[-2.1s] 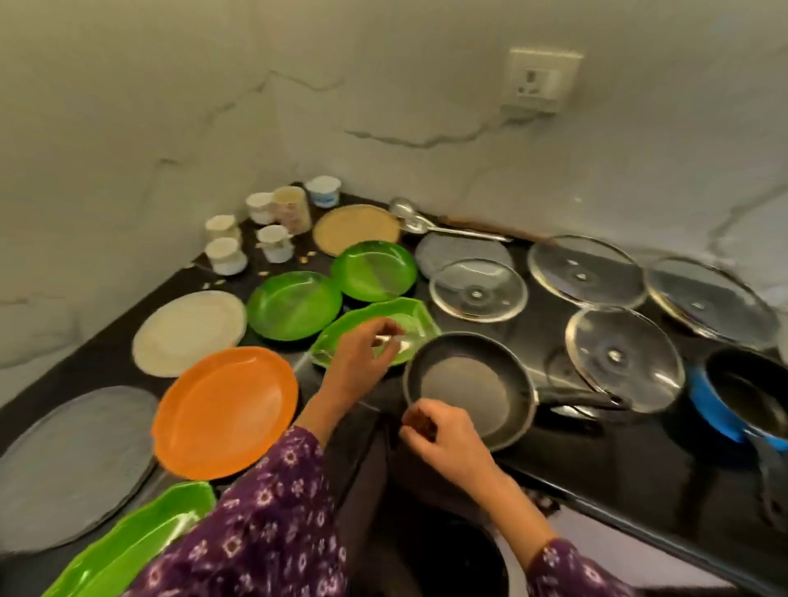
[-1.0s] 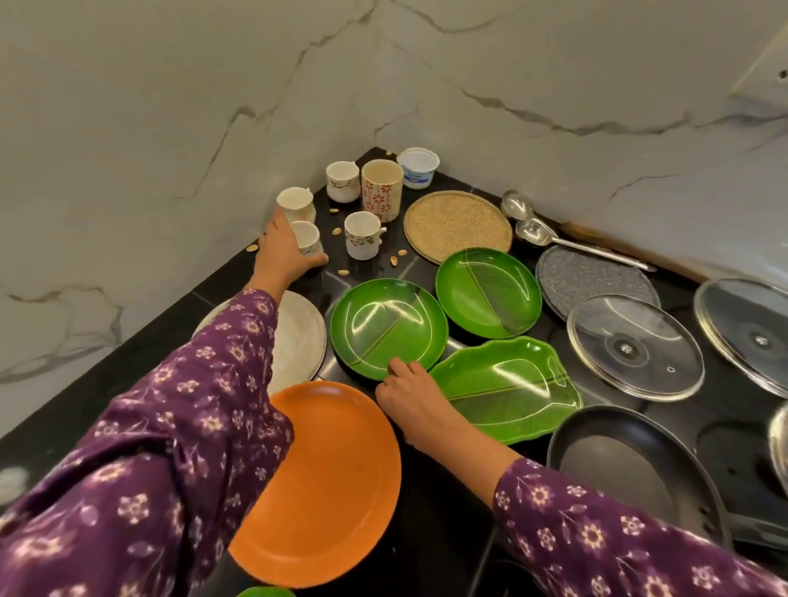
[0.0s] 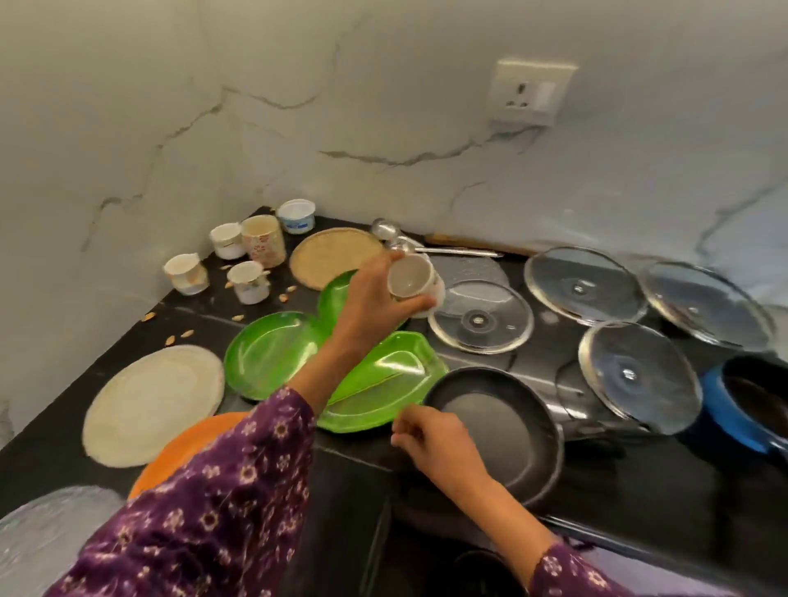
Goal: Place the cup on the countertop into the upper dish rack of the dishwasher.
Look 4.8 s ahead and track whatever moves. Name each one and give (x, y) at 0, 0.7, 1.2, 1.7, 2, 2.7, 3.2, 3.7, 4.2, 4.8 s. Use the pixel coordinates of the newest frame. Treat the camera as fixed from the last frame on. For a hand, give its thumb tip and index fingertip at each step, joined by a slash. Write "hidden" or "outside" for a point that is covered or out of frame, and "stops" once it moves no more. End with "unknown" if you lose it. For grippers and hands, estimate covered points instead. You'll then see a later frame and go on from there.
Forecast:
small white cup with dark trim: (415, 282) outside outside outside outside outside stops
left hand: (434, 301)/(407, 260) outside outside outside outside outside outside (264, 436)/(252, 407) (223, 354)/(204, 330) (270, 290)/(235, 248)
right hand: (393, 440)/(396, 434) outside outside outside outside outside outside/(623, 577) (350, 445)/(342, 415) (310, 451)/(287, 405) (314, 448)/(291, 406)

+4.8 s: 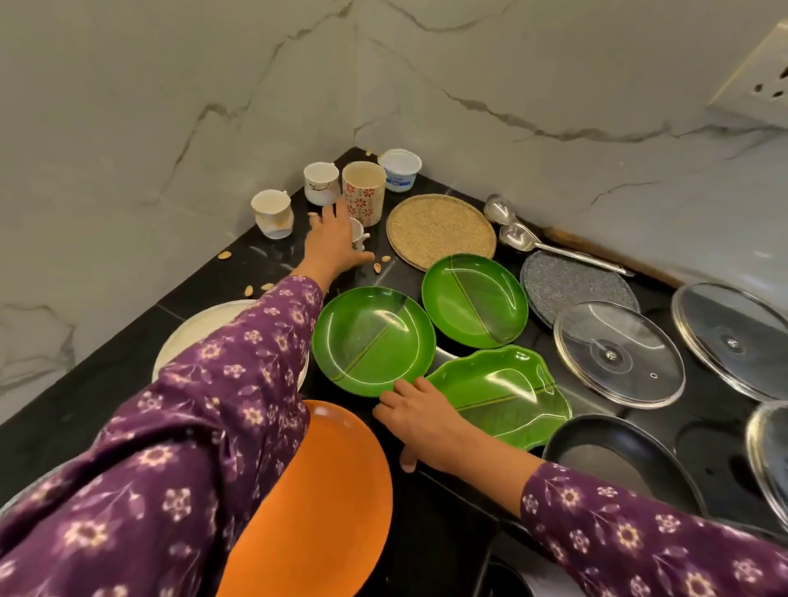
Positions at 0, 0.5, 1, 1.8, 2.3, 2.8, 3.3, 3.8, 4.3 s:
small white floral cup: (356, 234) (363, 219) (624, 346) outside outside outside outside hidden hidden
left hand: (371, 259)/(340, 199) (383, 230)/(347, 198) (662, 399)/(633, 319) outside outside outside outside outside outside
right hand: (404, 466)/(381, 407) (405, 440)/(388, 409) (589, 482)/(588, 468) outside outside outside outside outside outside

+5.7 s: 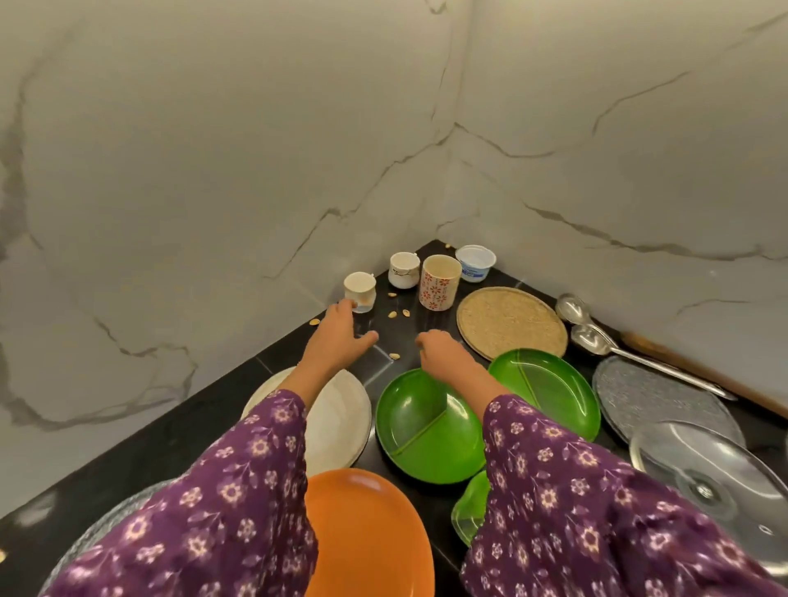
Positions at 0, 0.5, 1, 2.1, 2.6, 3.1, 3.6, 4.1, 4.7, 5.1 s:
small white and cream cup: (359, 292) (363, 288) (377, 273) hidden hidden hidden hidden hidden hidden hidden
left hand: (376, 333)/(356, 306) (375, 310)/(350, 279) (390, 283)/(365, 261) outside unknown
right hand: (427, 351)/(422, 344) (419, 360)/(409, 339) (420, 347)/(411, 335) outside unknown

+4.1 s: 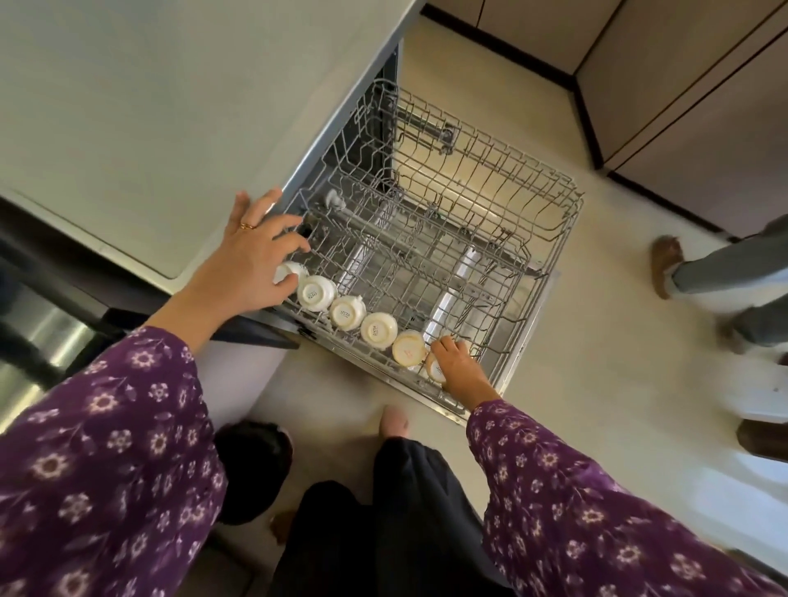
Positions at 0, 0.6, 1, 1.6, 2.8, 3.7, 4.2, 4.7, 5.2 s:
tall cream mug with red flowers: outside outside outside outside outside hidden hidden outside (417, 246)
left hand: (290, 277)/(299, 249) (287, 281)/(292, 240) outside unknown
right hand: (452, 379)/(433, 343) (420, 357)/(421, 327) (21, 469)/(3, 445) outside outside outside outside outside (446, 227)/(409, 241)

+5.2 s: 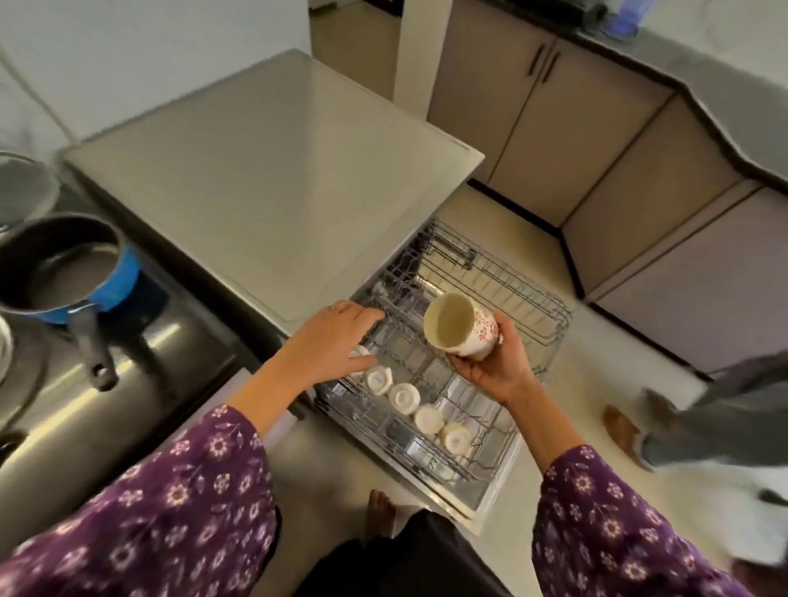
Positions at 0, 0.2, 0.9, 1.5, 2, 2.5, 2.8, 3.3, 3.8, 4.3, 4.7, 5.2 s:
tall cream mug with red flowers: (462, 326) (476, 336) (385, 306) (375, 319) (367, 328) (368, 321) stops
left hand: (380, 355)/(384, 308) (376, 340)/(385, 322) (354, 270)/(362, 274) (347, 285)/(362, 276) (352, 274)/(362, 275) (358, 279)/(360, 279) (299, 294)/(304, 284) outside unknown
right hand: (488, 314)/(458, 321) (499, 323)/(482, 330) (375, 326)/(386, 288) (361, 321)/(362, 305) (356, 326)/(355, 305) (351, 352)/(352, 339) (297, 404)/(291, 394) outside outside outside outside outside

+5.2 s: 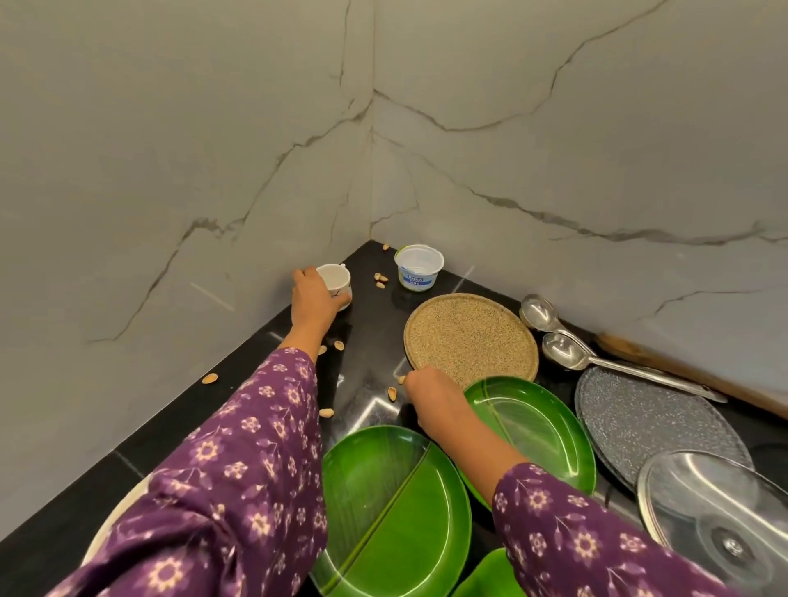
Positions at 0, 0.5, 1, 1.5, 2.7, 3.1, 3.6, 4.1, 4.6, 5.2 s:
small white cup with dark pattern: (334, 282) (401, 301) outside hidden hidden hidden hidden hidden hidden hidden
left hand: (348, 292)/(314, 270) (428, 329)/(381, 279) outside unknown
right hand: (431, 403)/(419, 397) (428, 414)/(417, 401) outside unknown

